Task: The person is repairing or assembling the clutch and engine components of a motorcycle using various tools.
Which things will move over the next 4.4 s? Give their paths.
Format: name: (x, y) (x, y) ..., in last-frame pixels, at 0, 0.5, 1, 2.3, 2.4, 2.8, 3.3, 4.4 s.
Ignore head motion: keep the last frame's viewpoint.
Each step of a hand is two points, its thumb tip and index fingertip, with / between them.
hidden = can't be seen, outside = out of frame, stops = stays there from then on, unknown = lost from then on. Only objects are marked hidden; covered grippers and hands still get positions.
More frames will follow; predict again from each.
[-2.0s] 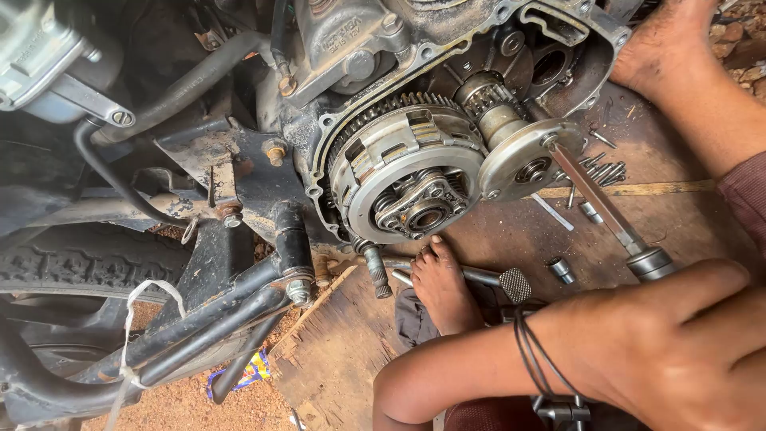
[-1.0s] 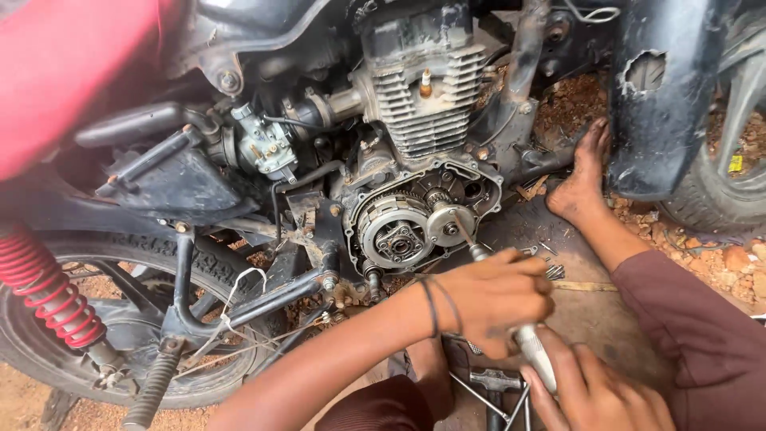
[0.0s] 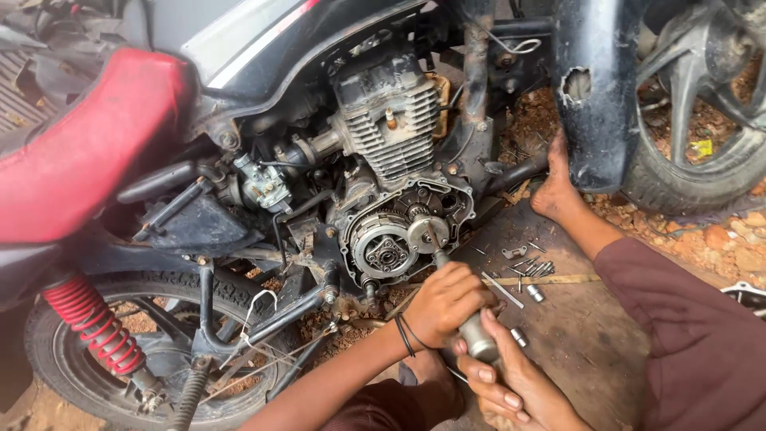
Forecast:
steel impact driver: (462, 305) (456, 312) (454, 303) (443, 285) (441, 287) (437, 287) (455, 309) (466, 310)
small sledgehammer with black handle: (489, 350) (489, 350) (489, 350) (489, 350) (489, 350) (489, 350) (516, 382) outside
long steel rod: hidden outside outside (547, 364) (547, 357) (552, 345) (575, 383) (575, 383)
left hand: (480, 330)/(488, 300) (457, 344)/(473, 316) (473, 331)/(483, 307) (477, 309)/(468, 300) (477, 306)/(462, 300) (483, 307)/(454, 305) (470, 357)/(477, 326) (502, 323)/(485, 312)
right hand: (550, 137)/(541, 132) (522, 204)/(542, 171) (501, 325)/(469, 366) (495, 242)/(501, 237) (502, 222)/(509, 217) (506, 195)/(517, 184) (532, 170)/(525, 167) (560, 150)/(536, 153)

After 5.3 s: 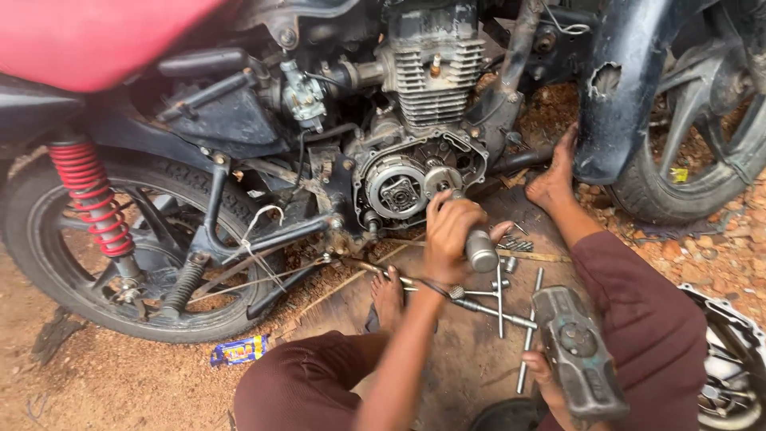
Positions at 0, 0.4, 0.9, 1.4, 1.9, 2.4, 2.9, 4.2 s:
steel impact driver: (468, 223) (468, 226) (492, 227) (487, 230) (487, 234) (484, 226) (482, 227) (481, 232)
small sledgehammer with black handle: (577, 359) (605, 396) (542, 301) (529, 295) (558, 288) (597, 367) (625, 377) (521, 282)
left hand: (508, 243)/(497, 225) (506, 220)/(487, 218) (492, 255)/(519, 219) (492, 239)/(483, 217) (513, 220)/(496, 227) (513, 224)/(495, 221) (486, 252)/(499, 226) (503, 260)/(505, 243)
right hand: (579, 123)/(564, 127) (583, 124)/(567, 128) (578, 120)/(557, 124) (583, 118)/(558, 127) (587, 121)/(571, 123) (582, 120)/(570, 121) (553, 126)/(567, 126) (562, 117)/(568, 126)

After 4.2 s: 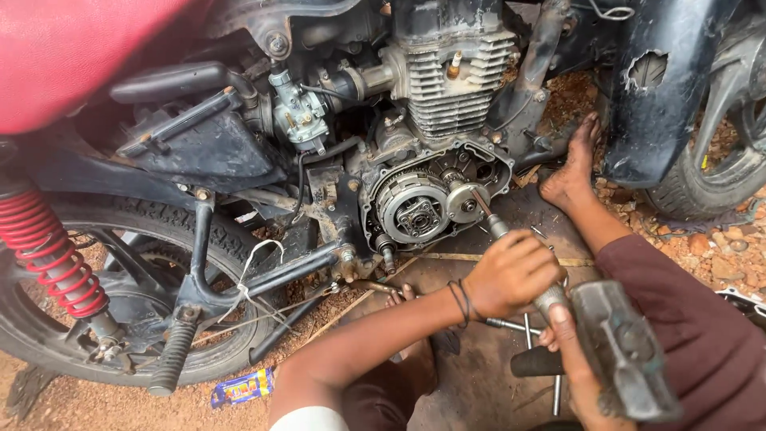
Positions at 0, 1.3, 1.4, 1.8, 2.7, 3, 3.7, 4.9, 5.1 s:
steel impact driver: (524, 263) (520, 253) (519, 254) (521, 262) (516, 243) (522, 257) (541, 282) (520, 302) (522, 301)
small sledgehammer with black handle: (613, 352) (621, 398) (619, 398) (613, 396) (639, 384) (640, 388) (680, 392) (712, 413) (711, 412)
left hand: (554, 295)/(556, 277) (520, 283)/(541, 263) (520, 286)/(538, 266) (545, 284)/(540, 259) (512, 278)/(526, 255) (508, 274)/(533, 245) (525, 284)/(537, 251) (506, 310)/(527, 279) (507, 309)/(530, 280)
right hand: (590, 115)/(590, 122) (563, 118)/(586, 115) (587, 113)/(593, 112) (571, 118)/(601, 113) (536, 135)/(587, 115) (569, 121)/(593, 120) (595, 115)/(597, 119) (602, 112)/(607, 122) (591, 114)/(605, 123)

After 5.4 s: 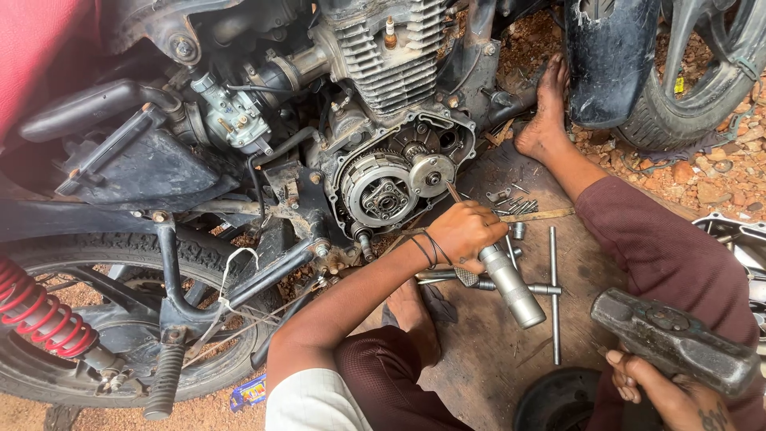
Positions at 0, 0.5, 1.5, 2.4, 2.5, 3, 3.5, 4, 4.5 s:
steel impact driver: (492, 259) (493, 257) (500, 253) (505, 258) (507, 256) (466, 220) (469, 216) (452, 231) (448, 233)
small sledgehammer with black handle: (670, 347) (675, 344) (544, 319) (510, 303) stops
left hand: (477, 266)/(492, 235) (480, 265)/(494, 235) (491, 266)/(499, 248) (490, 276)/(516, 249) (496, 281)/(522, 250) (447, 233)/(445, 231) (452, 205)/(464, 216) (451, 205)/(449, 224) (445, 188)/(446, 198)
right hand: (561, 55)/(562, 60) (552, 54)/(554, 60) (505, 86)/(558, 71) (560, 57)/(553, 64) (569, 55)/(551, 64) (551, 55)/(520, 69) (503, 216)/(478, 233) (455, 267)/(480, 272) (443, 274)/(471, 269)

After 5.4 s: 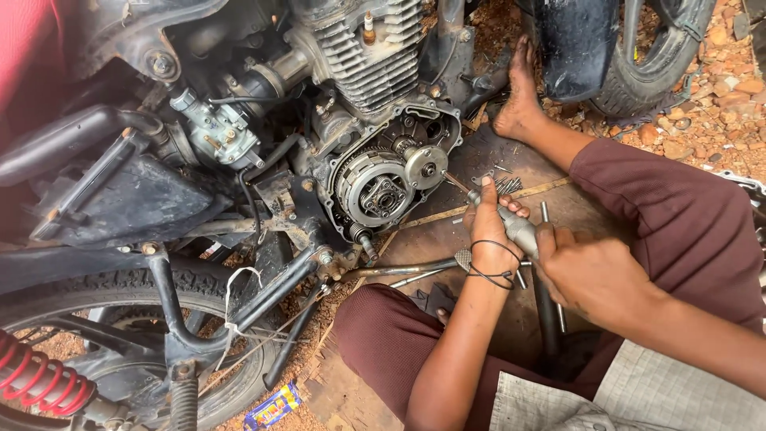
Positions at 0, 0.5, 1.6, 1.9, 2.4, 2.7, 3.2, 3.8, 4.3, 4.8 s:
steel impact driver: (509, 223) (512, 231) (513, 220) (513, 213) (507, 210) (499, 203) (496, 247) (505, 229) (523, 242) (531, 215)
left hand: (487, 179)/(493, 195) (491, 180)/(490, 191) (487, 169)/(498, 191) (487, 177)/(477, 190) (523, 207)/(514, 197) (517, 215)/(514, 197) (508, 257)/(509, 234) (521, 225)/(523, 212) (528, 228)/(523, 210) (532, 225)/(544, 198)
right hand: (534, 254)/(548, 267) (539, 254)/(539, 262) (529, 254)/(545, 257) (528, 247)/(541, 256) (545, 221)/(538, 243) (524, 247)/(508, 225) (495, 60)/(497, 59) (508, 49)/(510, 42) (505, 61)/(508, 52) (509, 42)/(520, 33)

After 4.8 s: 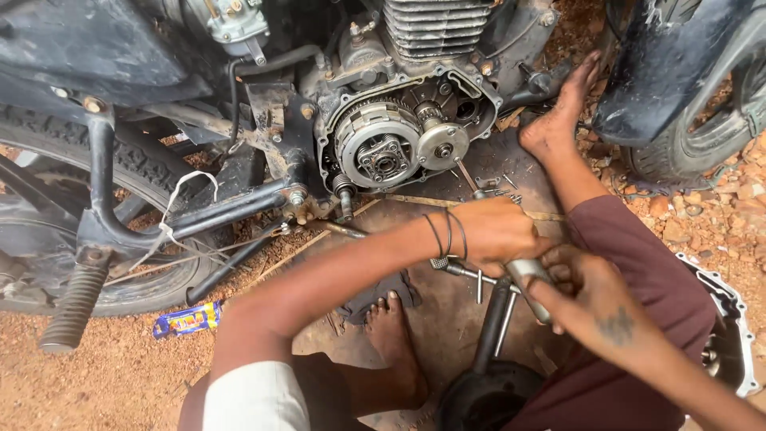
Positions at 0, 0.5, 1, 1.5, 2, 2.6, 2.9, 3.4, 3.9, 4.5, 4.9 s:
steel impact driver: (512, 251) (480, 257) (471, 235) (458, 233) (478, 253) (524, 275) (532, 254) (541, 257) (540, 264) (537, 271) (541, 271)
small sledgehammer with black handle: (497, 305) (497, 305) (497, 305) (497, 305) (497, 305) (576, 365) (668, 361) outside (645, 422) (644, 404) (658, 384)
left hand: (509, 265)/(534, 243) (478, 270)/(487, 259) (482, 255)/(487, 223) (456, 259)/(480, 240) (497, 261)/(494, 249) (507, 291)/(545, 279) (524, 277)/(564, 260) (524, 274)/(565, 261) (529, 276)/(560, 266) (523, 293)/(554, 271) (562, 288)/(566, 275)
right hand: (577, 60)/(591, 56) (552, 59)/(590, 64) (583, 57)/(590, 57) (609, 46)/(566, 49) (597, 83)/(564, 86) (567, 72)/(601, 80) (595, 75)/(620, 73) (636, 49)/(635, 56) (642, 46)/(633, 50) (636, 53)/(637, 63) (654, 53)/(641, 64)

